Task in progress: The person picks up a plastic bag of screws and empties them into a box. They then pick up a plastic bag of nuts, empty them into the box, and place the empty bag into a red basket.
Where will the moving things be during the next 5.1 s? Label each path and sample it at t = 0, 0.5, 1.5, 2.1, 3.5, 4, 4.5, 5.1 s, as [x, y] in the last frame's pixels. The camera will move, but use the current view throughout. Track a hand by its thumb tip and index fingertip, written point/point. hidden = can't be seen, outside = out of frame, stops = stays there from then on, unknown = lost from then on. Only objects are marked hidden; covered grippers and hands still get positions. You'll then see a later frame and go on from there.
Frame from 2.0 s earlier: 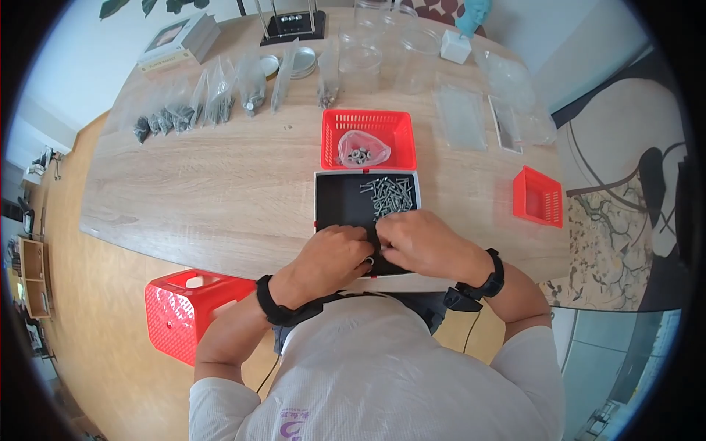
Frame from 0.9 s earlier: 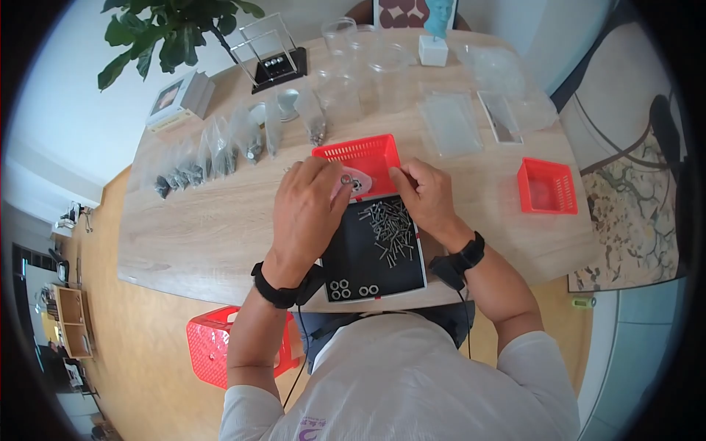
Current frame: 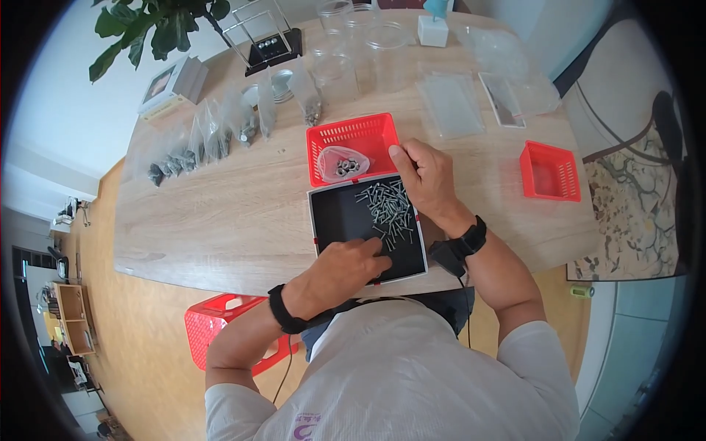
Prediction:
large steel nut: [367, 259] [362, 243] hidden hidden hidden hidden hidden hidden
large steel nut: [332, 274] [332, 274] [332, 274] hidden [320, 259] [334, 230] hidden hidden
left hand: [374, 275]/[381, 265] [358, 248]/[360, 239] [325, 210]/[320, 202] [340, 264]/[347, 249] [317, 269]/[321, 254] [334, 238]/[335, 224] [336, 186]/[332, 169] [315, 225]/[322, 218]
right hand: [393, 147]/[406, 159] [361, 209]/[371, 200] [358, 159]/[370, 148] [355, 157]/[370, 149] [346, 261]/[347, 253] [345, 148]/[349, 143] [360, 127]/[363, 124] [358, 273]/[367, 260]

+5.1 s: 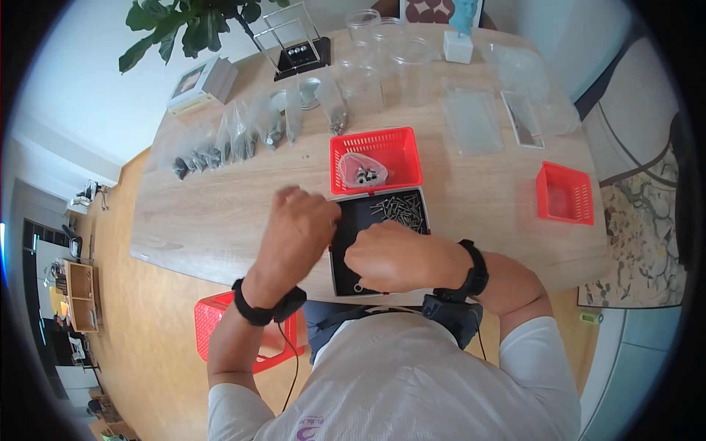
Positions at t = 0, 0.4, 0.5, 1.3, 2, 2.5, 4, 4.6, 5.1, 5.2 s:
left hand: [332, 231]/[339, 224] [352, 173]/[354, 154] [349, 172]/[348, 153] [346, 167]/[343, 157] [347, 172]/[348, 160] [357, 174]/[356, 153] [337, 162]/[340, 142] [326, 158]/[330, 148] [353, 170]/[354, 154] [354, 176]/[351, 164]
right hand: [369, 281]/[379, 268] [364, 279]/[362, 272] [362, 280]/[360, 273] [350, 248]/[356, 237] [372, 158]/[379, 148] [374, 166]/[381, 166] [376, 142]/[379, 138] [378, 150]/[380, 144] [381, 138]/[386, 141] [381, 142]/[387, 144]

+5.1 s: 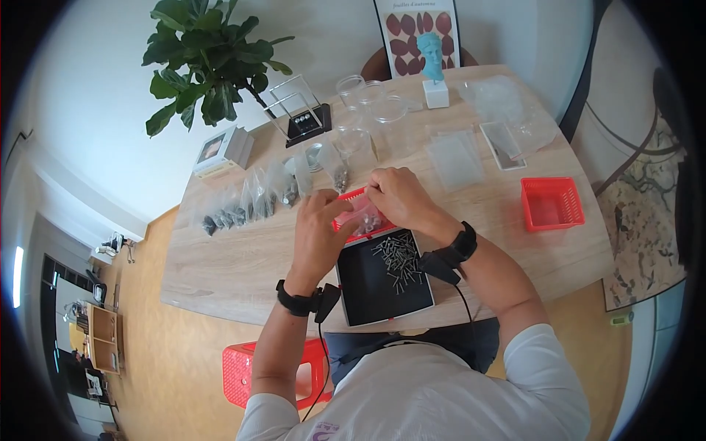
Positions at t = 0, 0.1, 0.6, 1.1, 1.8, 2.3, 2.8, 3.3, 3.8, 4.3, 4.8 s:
clear bag of large nuts: [361, 216] [361, 217] [360, 214] [357, 214] [354, 222] [359, 223] [356, 207] [280, 210] [304, 199] [313, 177] [314, 173]
left hand: [348, 216]/[347, 204] [351, 221]/[347, 212] [348, 227]/[344, 223] [341, 224]/[340, 217] [336, 221]/[330, 205] [342, 220]/[340, 216] [342, 196]/[341, 194] [257, 194]/[255, 198] [287, 182]/[283, 187] [302, 159]/[296, 166] [308, 169]/[303, 172]
right hand: [369, 188]/[375, 190] [368, 191]/[375, 192] [366, 193]/[376, 194] [368, 193]/[376, 195] [367, 207]/[371, 204] [373, 209]/[375, 203] [366, 183]/[370, 180] [365, 162]/[369, 144] [372, 157]/[375, 137] [374, 154]/[378, 137] [368, 162]/[372, 145]

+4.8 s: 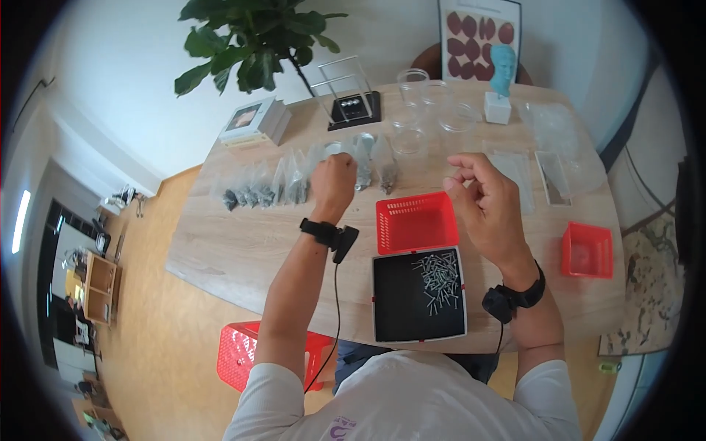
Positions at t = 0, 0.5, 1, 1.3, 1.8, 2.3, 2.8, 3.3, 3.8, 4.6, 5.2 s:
clear bag of thick screws: [265, 191] [265, 191] [265, 191] [266, 190] [257, 200] [357, 255] [405, 280] [409, 298] [395, 307] [407, 304] [399, 255]
left hand: [356, 162]/[349, 163] [331, 175]/[327, 177] [261, 193]/[245, 190] [255, 178]/[254, 187] [238, 184]/[244, 194] [313, 222]/[329, 226] [394, 292]/[397, 271] [394, 313]/[394, 300] [394, 317]/[395, 290] [390, 298]/[395, 295] [389, 279]/[393, 276]
right hand: [447, 182]/[453, 163] [437, 187]/[442, 169] [432, 190]/[437, 173] [432, 190]/[438, 174] [418, 203]/[420, 193] [379, 240]/[353, 243] [414, 278]/[421, 266] [408, 299]/[415, 277] [395, 312]/[405, 293] [414, 300]/[425, 283] [412, 228]/[422, 229]

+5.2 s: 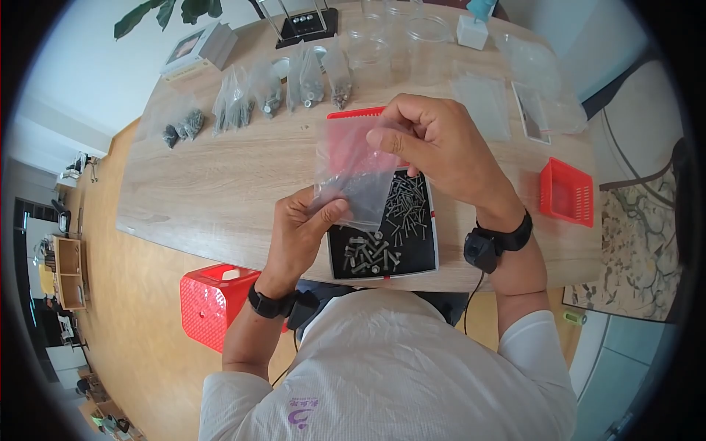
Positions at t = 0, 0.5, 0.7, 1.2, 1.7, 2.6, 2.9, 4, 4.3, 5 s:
clear bag of thick screws: [355, 173] [369, 191] [380, 165] [385, 154] [416, 153] [483, 90] [482, 104] stops
slim clear bag of fasteners: [219, 108] [219, 108] [219, 108] [219, 108] [219, 108] [219, 108] [219, 108] [210, 111] [197, 116] [199, 115]
left hand: [345, 204]/[349, 199] [345, 157]/[353, 152] [352, 149]/[360, 152] [362, 167]/[371, 163] [359, 179]/[368, 175] [362, 184]/[369, 203] [311, 150]/[318, 161] [186, 102]/[186, 94] [181, 103]/[187, 101] [204, 97]/[201, 101]
right hand: [373, 135]/[385, 138] [377, 135]/[386, 141] [393, 114]/[397, 122] [417, 104]/[421, 104] [451, 103]/[448, 122] [488, 119]/[487, 105] [457, 147]/[468, 117] [462, 144]/[473, 126] unknown

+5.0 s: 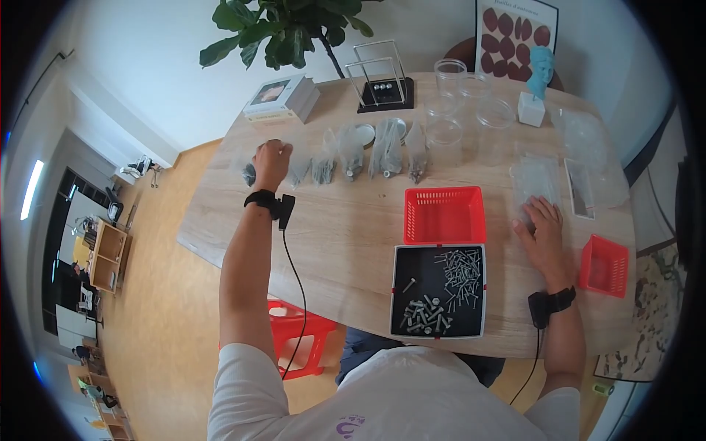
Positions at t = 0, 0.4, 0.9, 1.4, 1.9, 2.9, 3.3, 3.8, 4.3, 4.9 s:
clear bag of small nuts: [323, 162] [323, 162] [323, 162] [310, 162] [297, 161] [315, 147] [409, 191] [436, 241] [440, 243] [430, 247]
left hand: [290, 148]/[286, 151] [279, 140]/[275, 148] [296, 145]/[290, 138] [314, 151]/[315, 149] [285, 150]/[284, 157] [289, 135]/[304, 128] [356, 189]/[368, 155] [399, 246]/[398, 230] [420, 301]/[418, 290] [422, 308]/[420, 301]

